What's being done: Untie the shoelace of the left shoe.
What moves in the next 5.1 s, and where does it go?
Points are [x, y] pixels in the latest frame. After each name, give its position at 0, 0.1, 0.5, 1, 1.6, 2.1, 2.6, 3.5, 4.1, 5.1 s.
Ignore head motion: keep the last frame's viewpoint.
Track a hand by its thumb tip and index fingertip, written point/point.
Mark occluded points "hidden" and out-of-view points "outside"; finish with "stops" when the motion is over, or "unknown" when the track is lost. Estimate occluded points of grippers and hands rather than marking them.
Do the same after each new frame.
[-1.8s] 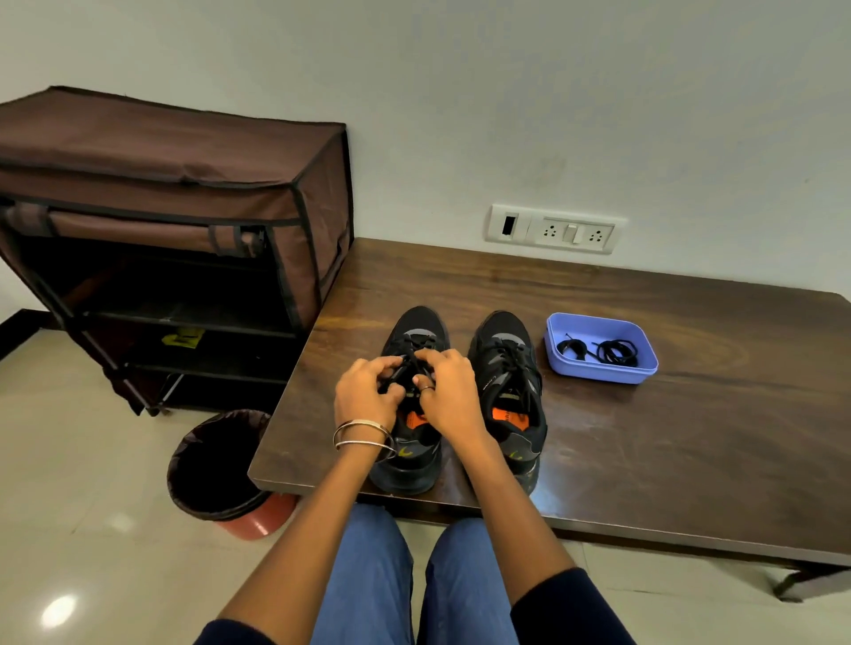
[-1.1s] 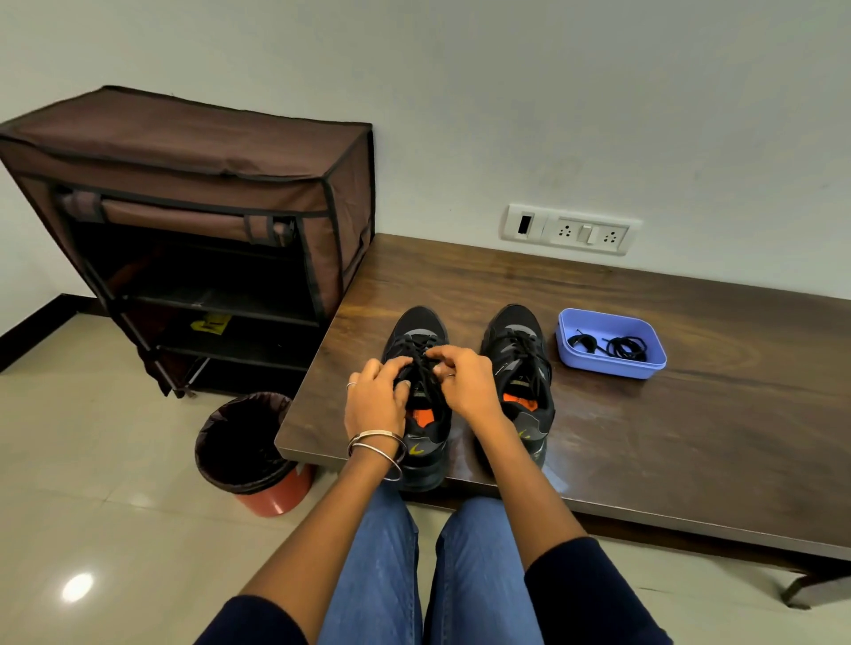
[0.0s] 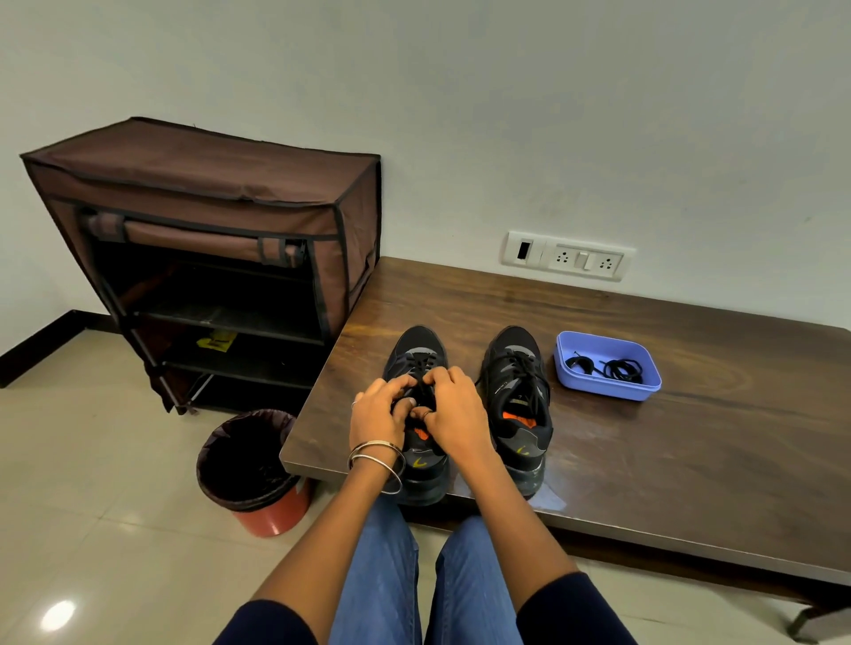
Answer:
black shoelace: [420, 374] [419, 374] [426, 377] [426, 363] [423, 378] [406, 361] [416, 366] [413, 374] [417, 369] [419, 370]
left hand: [405, 401]/[413, 381] [405, 401]/[414, 380] [404, 399]/[408, 360] [405, 401]/[404, 359] [404, 404]/[412, 389] [390, 323]/[384, 317] [417, 343]/[411, 357] [414, 393]/[404, 376] [421, 384]/[416, 367] [410, 382]/[410, 385]
right hand: [420, 408]/[428, 378] [425, 399]/[429, 377] [457, 385]/[435, 375] [435, 339]/[433, 340] [439, 398]/[450, 386] [424, 417]/[448, 391] [428, 408]/[453, 385] [424, 399]/[434, 382] [432, 396]/[438, 389] [436, 399]/[442, 400]

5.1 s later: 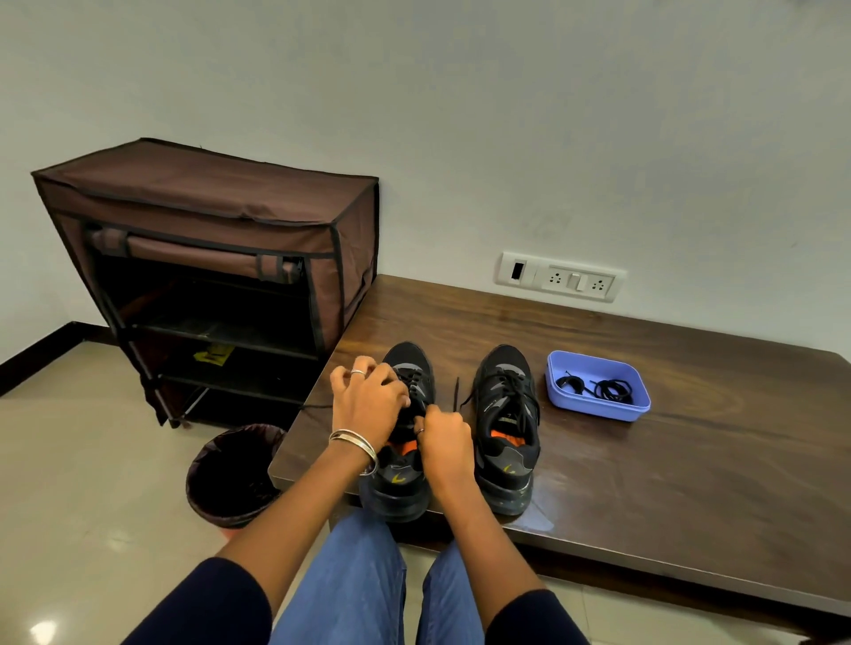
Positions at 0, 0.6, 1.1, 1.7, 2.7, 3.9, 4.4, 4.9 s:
black shoelace: [408, 387] [412, 389] [410, 387] [409, 388] [400, 386] [391, 391] [412, 395] [410, 390]
left hand: [400, 399]/[399, 402] [412, 405]/[409, 393] [408, 383]/[406, 394] [408, 420]/[405, 413] [388, 407]/[384, 403] [384, 411]/[381, 396] stops
right hand: [425, 416]/[431, 417] [431, 419]/[433, 418] [428, 424]/[431, 423] [430, 421]/[431, 420] [408, 422]/[400, 387] [409, 398]/[400, 391] [450, 384]/[447, 364] [437, 380]/[432, 372]

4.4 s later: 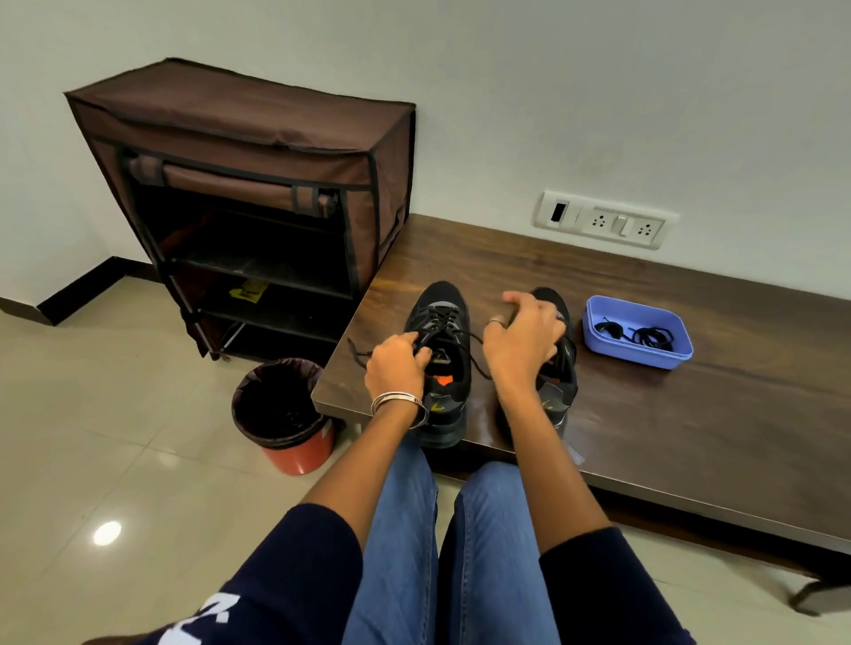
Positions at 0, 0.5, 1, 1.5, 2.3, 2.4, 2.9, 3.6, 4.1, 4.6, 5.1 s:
black shoelace: [452, 330] [452, 323] [444, 322] [441, 327] [438, 322] [438, 322] [441, 322] [443, 320] [432, 322] [445, 323] [420, 317]
left hand: [424, 347]/[416, 332] [425, 348]/[416, 329] [422, 347]/[417, 332] [424, 344]/[419, 331] [419, 341]/[412, 340] [416, 339]/[411, 338] [444, 324]/[448, 316] [446, 321]/[440, 325] [411, 313]/[416, 321] [443, 327]/[442, 319] [376, 283]/[385, 280]
right hand: [492, 320]/[490, 300] [480, 314]/[476, 306] [453, 322]/[460, 300] [447, 337]/[444, 335] [457, 346]/[462, 349] [457, 347]/[462, 351] [469, 348]/[471, 348] [469, 343]/[469, 345] [466, 355]/[469, 347] stops

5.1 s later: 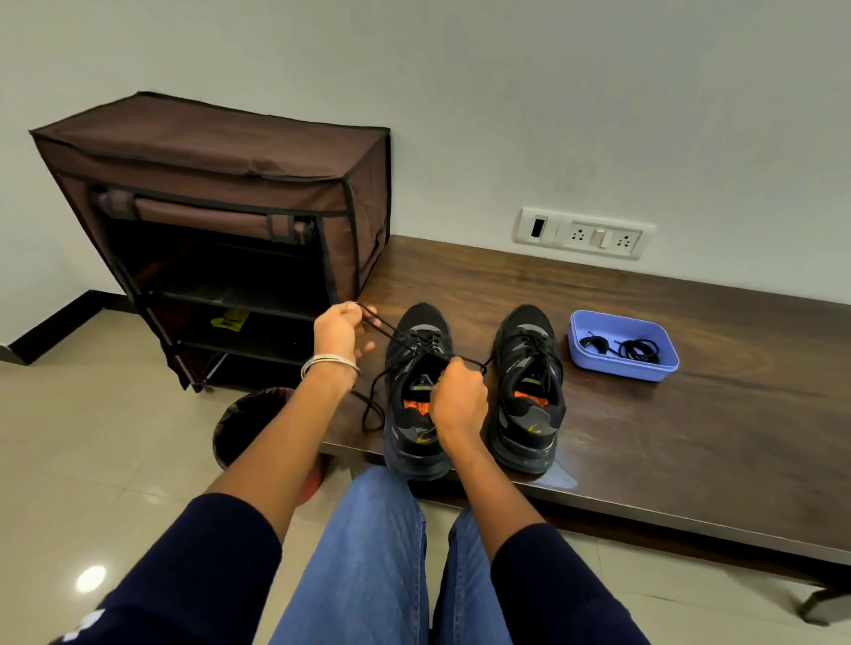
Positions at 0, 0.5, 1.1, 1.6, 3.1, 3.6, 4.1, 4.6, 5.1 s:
black shoelace: [400, 343] [430, 346] [399, 359] [434, 350] [438, 344] [440, 347] [424, 346] [440, 347] [433, 342]
left hand: [353, 311]/[361, 308] [432, 349]/[428, 351] [382, 301]/[384, 310] [428, 350]/[427, 350] [415, 354]/[406, 362] [413, 363]/[399, 364] stops
right hand: [451, 379]/[452, 375] [445, 379]/[451, 373] [456, 382]/[457, 372] [451, 378]/[453, 373] [437, 366]/[438, 351] [466, 344]/[459, 356] [431, 351]/[434, 350] [483, 324]/[495, 309] [462, 330]/[459, 325]

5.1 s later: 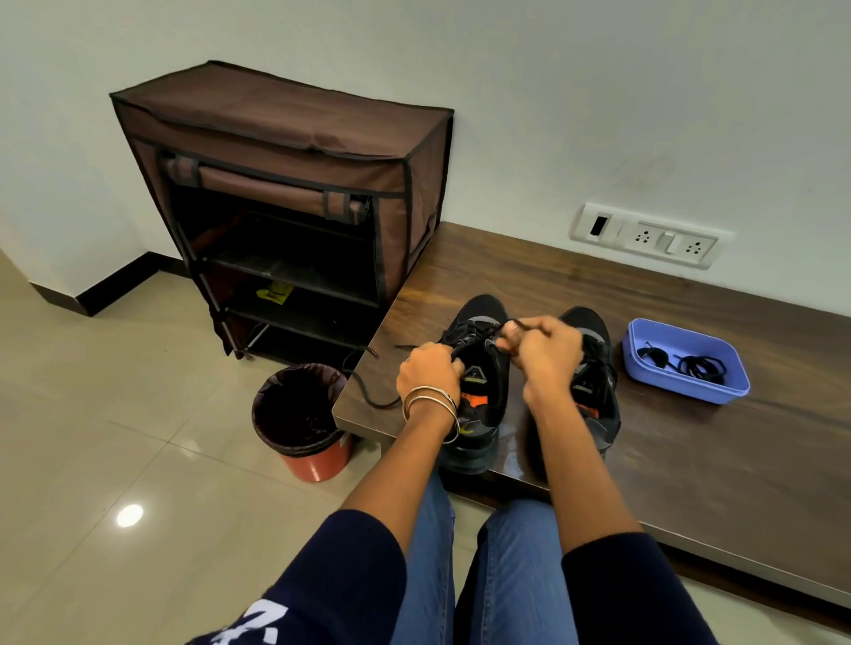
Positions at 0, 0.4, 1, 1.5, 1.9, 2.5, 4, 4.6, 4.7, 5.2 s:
left hand: [455, 357]/[450, 356] [459, 358]/[451, 357] [461, 357]/[455, 352] [460, 362]/[450, 344] [462, 359]/[449, 340] [465, 356]/[454, 346] [452, 354]/[447, 361] [489, 338]/[488, 331] [483, 343]/[481, 331] [455, 323]/[457, 330]
right hand: [518, 328]/[515, 323] [484, 364]/[493, 348] [565, 315]/[551, 314] [484, 356]/[484, 348] [510, 348]/[506, 350] [525, 364]/[535, 350] [505, 367]/[505, 366] [511, 375]/[512, 364] [510, 375]/[511, 364] [503, 373]/[508, 360]

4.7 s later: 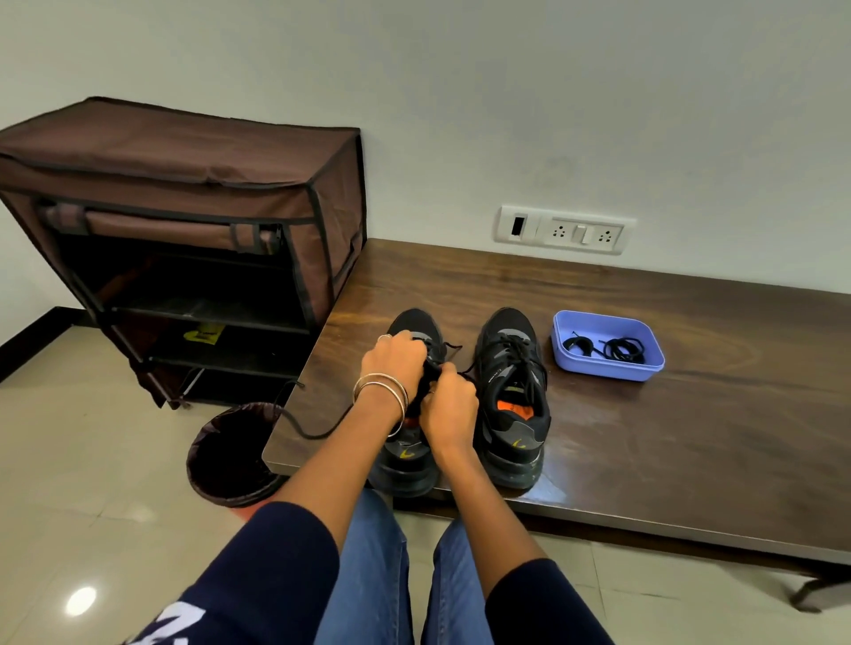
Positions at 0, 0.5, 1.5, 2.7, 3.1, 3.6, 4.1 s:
black shoelace: [423, 351] [403, 353] [421, 355] [388, 350] [416, 354] [395, 349] [398, 357]
left hand: [411, 360]/[409, 348] [381, 343]/[383, 350] [402, 363]/[397, 362] [320, 323]/[308, 328] [411, 353]/[414, 352] [350, 323]/[368, 328] [359, 352]/[365, 350]

